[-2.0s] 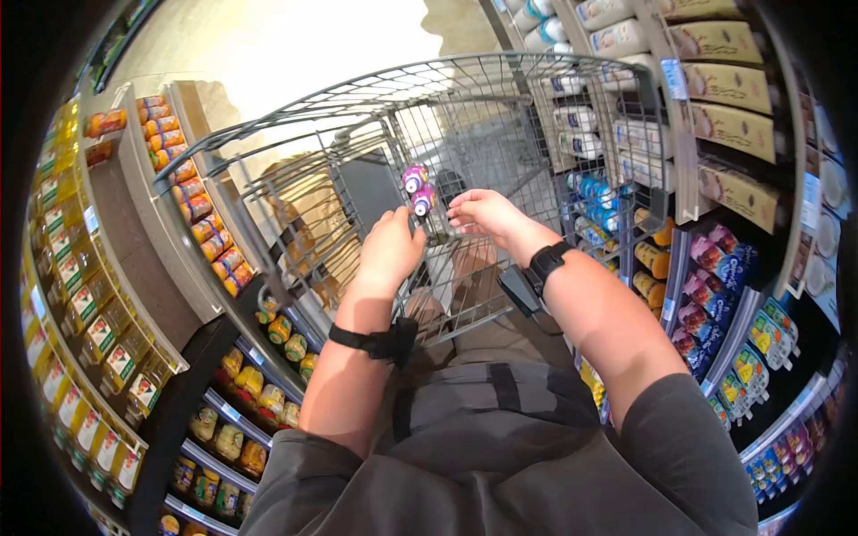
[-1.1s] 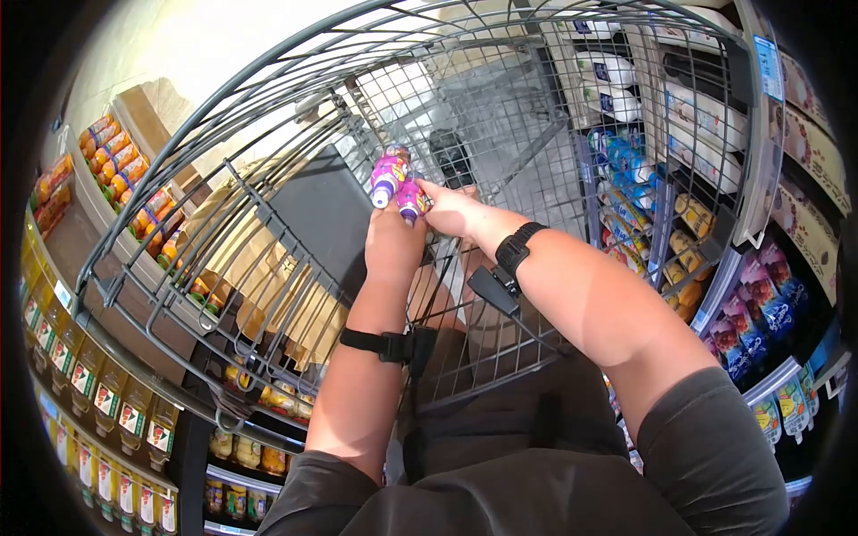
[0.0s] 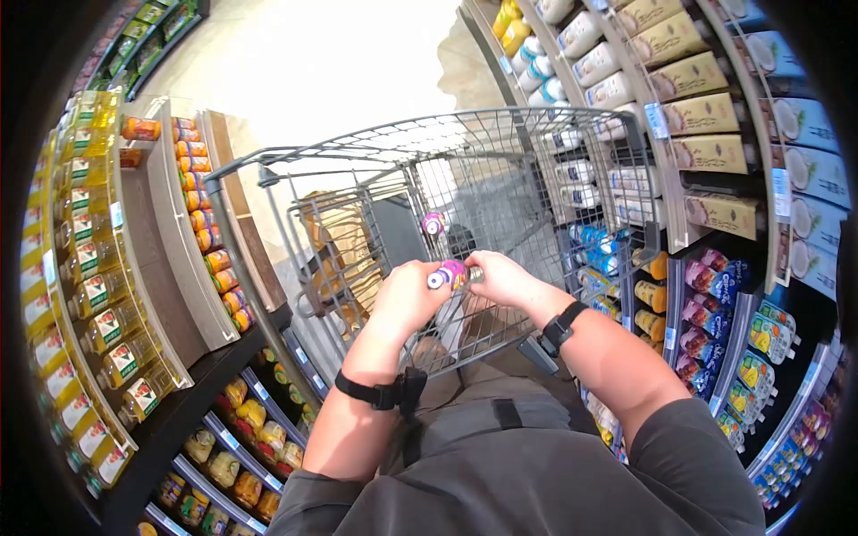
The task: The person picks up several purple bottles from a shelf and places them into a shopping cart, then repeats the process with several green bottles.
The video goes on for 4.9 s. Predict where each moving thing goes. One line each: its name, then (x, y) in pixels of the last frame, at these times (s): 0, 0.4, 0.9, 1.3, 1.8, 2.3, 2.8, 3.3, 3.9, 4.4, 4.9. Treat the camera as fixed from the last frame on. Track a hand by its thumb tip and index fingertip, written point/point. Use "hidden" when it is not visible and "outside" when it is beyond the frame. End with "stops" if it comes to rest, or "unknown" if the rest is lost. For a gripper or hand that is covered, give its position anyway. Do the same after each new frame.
purple drink bottle: (450, 276) (419, 383) outside outside (724, 529) (755, 502) (792, 475) hidden hidden hidden hidden
left hand: (448, 286)/(444, 270) (394, 406)/(390, 370) outside outside outside/(727, 516) (732, 516)/(754, 490) (772, 483)/(792, 462) unknown
right hand: (467, 289)/(469, 266) (452, 387)/(433, 340) outside/(459, 514) outside outside/(704, 512) (729, 517)/(739, 494) (757, 494)/(781, 469) unknown

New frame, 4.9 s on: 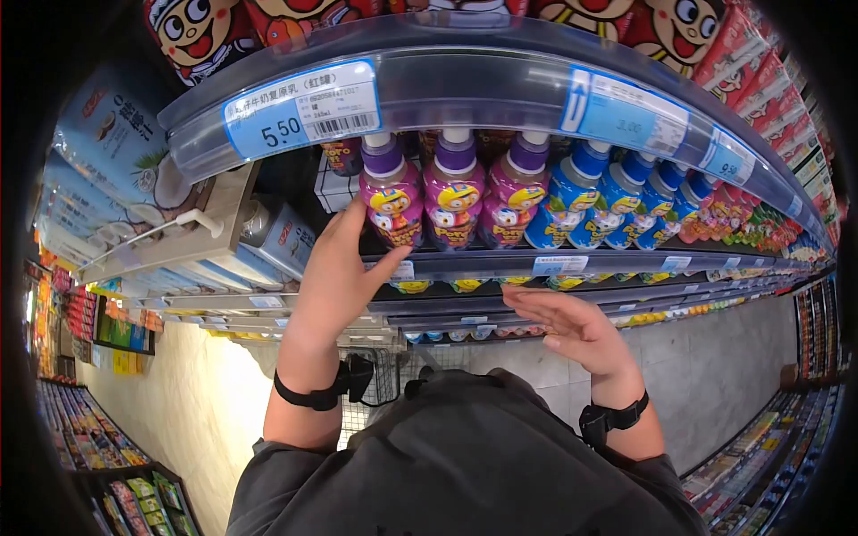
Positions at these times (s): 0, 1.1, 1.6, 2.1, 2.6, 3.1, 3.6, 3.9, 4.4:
left hand: (405, 252)/(376, 197) (355, 511)/(327, 503) outside outside outside outside (317, 525)/(311, 522) (342, 488)/(337, 486) (346, 461)/(342, 465)
right hand: (543, 348)/(521, 300) (555, 407)/(528, 403) (497, 474)/(471, 472) outside outside outside (322, 485)/(324, 483) (347, 466)/(347, 459) (360, 464)/(354, 454)

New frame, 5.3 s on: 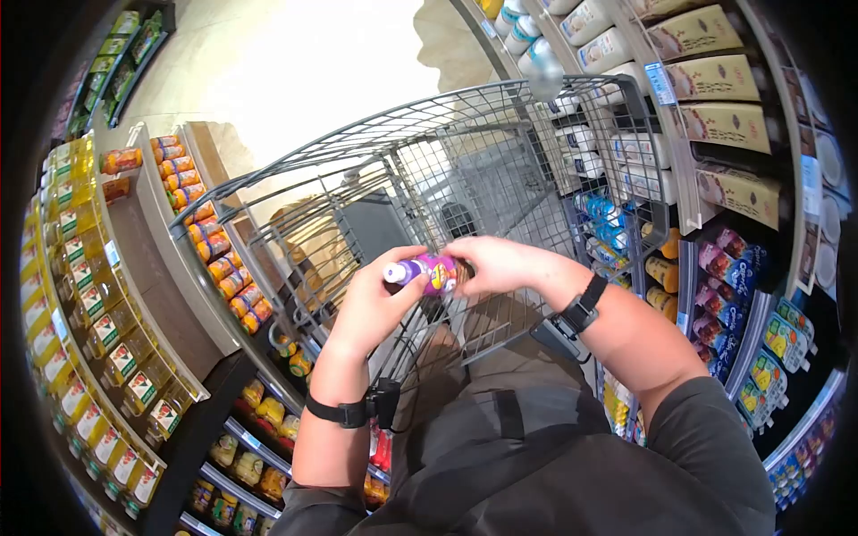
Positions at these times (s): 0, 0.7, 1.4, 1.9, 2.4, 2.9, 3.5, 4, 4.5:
purple drink bottle: (429, 273) outside outside outside (737, 517) hidden hidden hidden hidden
left hand: (426, 279)/(423, 255) outside outside outside (706, 532)/(733, 513) (754, 506)/(781, 492) unknown
right hand: (461, 297)/(443, 265) outside/(363, 523) outside outside (697, 529)/(724, 505) (736, 516)/(771, 489) unknown

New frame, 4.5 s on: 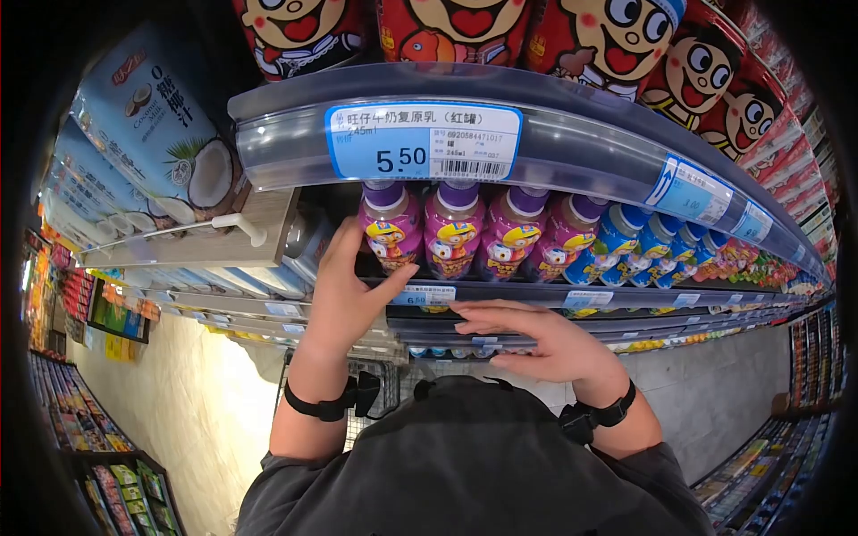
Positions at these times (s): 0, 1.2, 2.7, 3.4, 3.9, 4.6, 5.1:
gray wire shopping cart: (342, 395) (342, 395) (342, 395) (342, 395) (354, 495) (359, 512) (378, 509)
left hand: (412, 268)/(382, 221) (405, 272)/(371, 215) (402, 279)/(359, 229) (382, 463)/(364, 456) (394, 493)/(379, 484) (404, 499)/(389, 485) (415, 497)/(397, 482)
right hand: (495, 361)/(463, 312) (531, 215)/(545, 173) (630, 322)/(627, 283) (597, 370)/(587, 361) (600, 432)/(588, 424) (609, 534)/(604, 525) outside/(636, 535)

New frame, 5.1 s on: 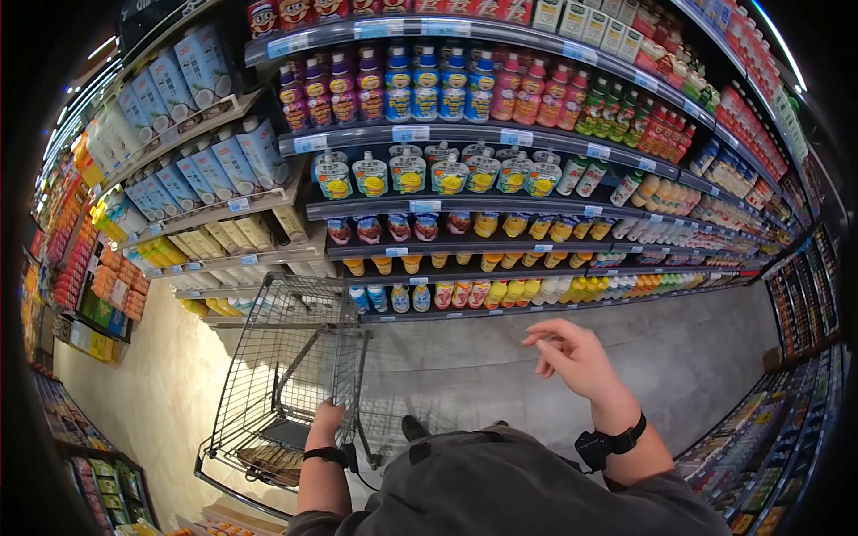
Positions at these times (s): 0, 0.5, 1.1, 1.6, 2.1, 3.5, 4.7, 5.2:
gray wire shopping cart: (288, 382) (319, 396) (352, 398) (366, 394) (364, 387) (354, 403) stops
left hand: (341, 406)/(326, 394) (366, 414)/(353, 402) (415, 406)/(401, 392) (423, 400)/(420, 380) (428, 405)/(420, 383) (433, 325)/(422, 323) (527, 82)/(501, 57) (519, 86)/(508, 69)
right hand: (541, 346)/(530, 332) (659, 365)/(653, 355) (681, 371)/(676, 363) (693, 371)/(689, 364) (663, 357)/(656, 351) (632, 229)/(624, 223) (559, 105)/(542, 73) (543, 97)/(527, 70)

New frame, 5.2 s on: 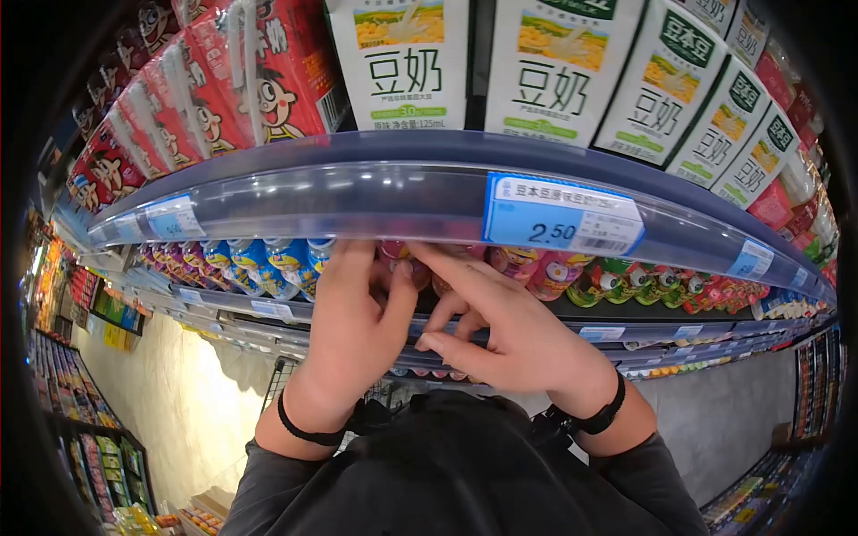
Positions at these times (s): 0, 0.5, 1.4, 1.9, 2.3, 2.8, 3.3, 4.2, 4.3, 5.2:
pink drink bottle: (399, 261) (412, 304) (417, 511) outside outside (317, 535) (356, 503) (367, 491) (367, 490) (354, 494)
left hand: (409, 270)/(389, 219) (437, 342)/(426, 311) outside outside outside outside (346, 510)/(349, 521) (364, 499)/(368, 504) (365, 499)/(369, 503) (343, 501)/(348, 509)
right hand: (433, 343)/(417, 240) (508, 420)/(465, 334) (464, 530)/(430, 514) outside outside (296, 529)/(299, 526) (346, 499)/(347, 501) (365, 500)/(370, 500) (362, 498)/(367, 499) (338, 480)/(343, 479)

